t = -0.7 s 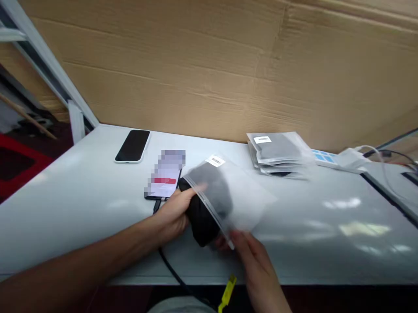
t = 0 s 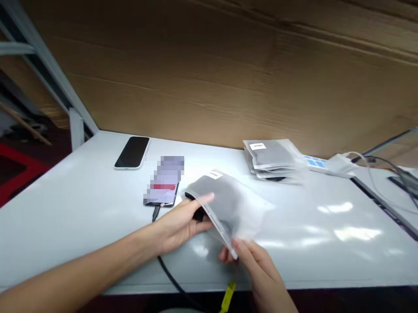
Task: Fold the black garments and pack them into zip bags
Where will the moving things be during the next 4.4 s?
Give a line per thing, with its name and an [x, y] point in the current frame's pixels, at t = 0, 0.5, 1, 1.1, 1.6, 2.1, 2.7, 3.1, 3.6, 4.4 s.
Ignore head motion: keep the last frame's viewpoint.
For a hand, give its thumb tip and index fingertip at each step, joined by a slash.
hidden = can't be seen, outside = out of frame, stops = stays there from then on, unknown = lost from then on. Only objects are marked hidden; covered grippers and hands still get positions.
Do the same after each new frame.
folded black garment: [212, 202] [224, 199] [233, 214] [238, 218] [237, 224] [261, 220] [261, 220] [261, 220] [255, 216] [254, 215]
frosted zip bag with barcode label: [230, 209] [235, 213] [243, 224] [248, 226] [246, 233] [266, 226] [264, 226] [264, 226] [258, 223] [255, 219]
left hand: [217, 194]/[223, 197] [217, 196]/[224, 202] [223, 220]/[221, 200] [222, 232]/[229, 200] [217, 214]/[224, 216] [238, 275]/[255, 229] [249, 239]/[255, 206] [251, 242]/[251, 202] [286, 270]/[284, 246] [291, 268]/[277, 269]
right hand: [234, 234]/[223, 260] [239, 237]/[235, 271] [258, 254]/[263, 291] [260, 258]/[266, 295] [261, 267]/[263, 303] [295, 256]/[295, 263] [259, 239]/[254, 213] [294, 263]/[292, 233] [302, 259]/[291, 255] [294, 270]/[285, 268]

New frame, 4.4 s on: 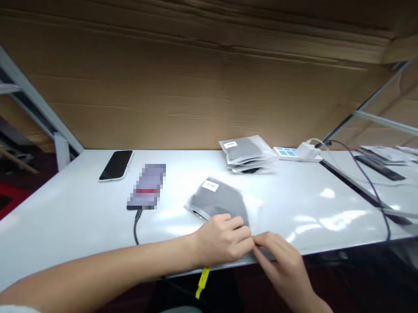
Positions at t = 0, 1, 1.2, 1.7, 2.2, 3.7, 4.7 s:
folded black garment: [219, 203] [259, 214] [257, 205] [261, 154] [223, 200] [195, 157] [195, 157]
frosted zip bag with barcode label: [223, 207] [260, 215] [260, 206] [263, 156] [228, 202] [197, 158] [197, 158]
folded black garment: [243, 149] [243, 149] [243, 149] [243, 149] [243, 149] [243, 149] [235, 190]
frosted zip bag with barcode label: [246, 149] [246, 149] [246, 149] [246, 149] [246, 149] [246, 149] [241, 193]
left hand: [251, 241]/[241, 245] [221, 213]/[218, 219] [235, 190]/[230, 192] [266, 127]/[247, 132] [216, 174]/[219, 176] [170, 168]/[168, 164] [216, 198]/[219, 191]
right hand: [256, 244]/[249, 244] [306, 241]/[308, 244] [297, 223]/[300, 219] [311, 166]/[308, 170] [224, 178]/[221, 175] [235, 159]/[232, 160] [250, 182]/[250, 186]

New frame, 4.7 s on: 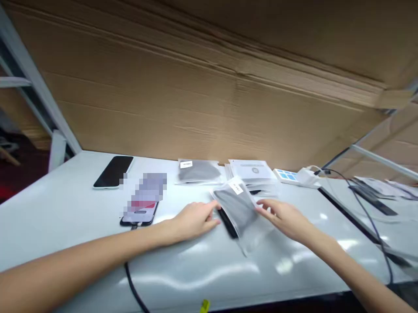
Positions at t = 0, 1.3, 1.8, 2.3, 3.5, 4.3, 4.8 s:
folded black garment: [236, 210] [219, 232] [200, 272] [199, 238] [218, 236] [222, 231] [223, 242]
frosted zip bag with barcode label: [243, 215] [228, 240] [276, 259] [296, 245] stops
left hand: [219, 220]/[221, 211] [224, 232]/[219, 249] [192, 271]/[175, 278] [196, 239]/[193, 230] [190, 232]/[182, 240] [186, 229]/[186, 225] [188, 294]/[178, 287]
right hand: [255, 205]/[254, 209] [252, 250]/[245, 230] [308, 258]/[303, 250] [270, 272]/[267, 253] [249, 249]/[250, 230] [266, 235]/[266, 229] [254, 265]/[248, 253]

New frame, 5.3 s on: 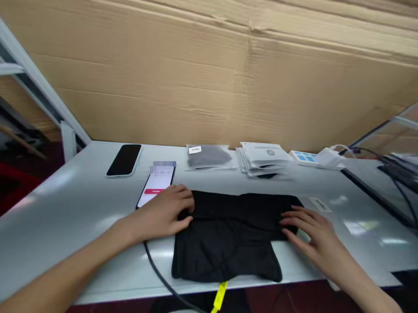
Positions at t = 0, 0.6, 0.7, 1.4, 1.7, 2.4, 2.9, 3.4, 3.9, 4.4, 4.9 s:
folded black garment: [232, 233] [232, 226] [231, 231] [234, 214] [248, 213] [232, 216] [220, 211] [232, 212] [241, 210] [218, 214] [218, 239]
left hand: [189, 216]/[188, 218] [191, 176]/[188, 183] [186, 199]/[184, 206] [191, 201]/[190, 201] [242, 234]/[250, 218] [223, 219]/[219, 224] [203, 217]/[201, 222] [204, 216]/[208, 208] [204, 216]/[213, 202] [204, 204]/[202, 181] [210, 216]/[214, 198]
right hand: [284, 228]/[280, 226] [284, 182]/[280, 183] [288, 199]/[283, 199] [270, 206]/[267, 195] [308, 216]/[307, 206] [252, 220]/[259, 191] [237, 221]/[232, 202] [273, 207]/[272, 196] [262, 200]/[268, 183] [237, 217]/[232, 204] [232, 221]/[231, 201]

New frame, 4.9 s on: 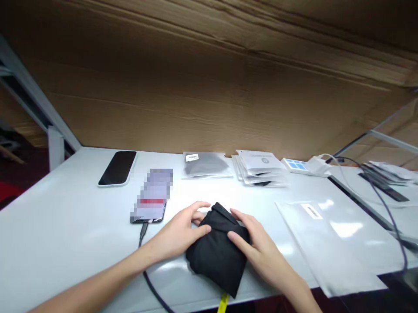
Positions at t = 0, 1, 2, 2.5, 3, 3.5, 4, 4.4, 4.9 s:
folded black garment: [218, 250] [209, 217] [202, 229] [208, 247] [200, 256] [196, 265] [191, 262] [188, 259] [196, 234]
frosted zip bag with barcode label: [327, 245] [327, 245] [326, 243] [256, 237] [239, 237] [231, 226] [200, 223] [199, 217] [216, 201]
left hand: [210, 226]/[213, 207] [203, 200]/[204, 184] [205, 212]/[208, 205] [214, 226]/[215, 215] [209, 234]/[215, 223] [207, 248]/[223, 224] unknown
right hand: [231, 230]/[230, 210] [215, 214]/[216, 198] [302, 233]/[301, 232] [239, 234]/[238, 239] [230, 224]/[231, 227] [228, 231]/[226, 232] [207, 236]/[202, 245] [199, 245]/[195, 251] [243, 234]/[244, 250]

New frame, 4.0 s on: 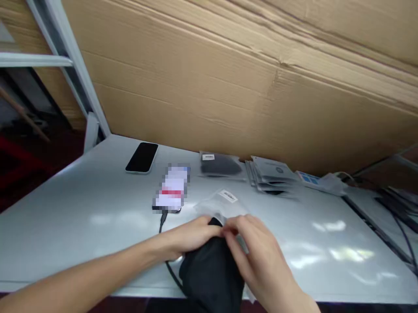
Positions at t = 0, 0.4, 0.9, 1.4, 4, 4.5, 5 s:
folded black garment: [213, 254] [214, 251] [222, 236] [209, 220] [225, 164] [220, 163] [220, 163]
frosted zip bag with barcode label: [229, 217] [229, 212] [235, 202] [233, 208] [231, 168] [224, 166] [224, 166]
right hand: [231, 232]/[225, 238] [222, 239]/[219, 243] [259, 237]/[258, 252] [240, 232]/[239, 253] unknown

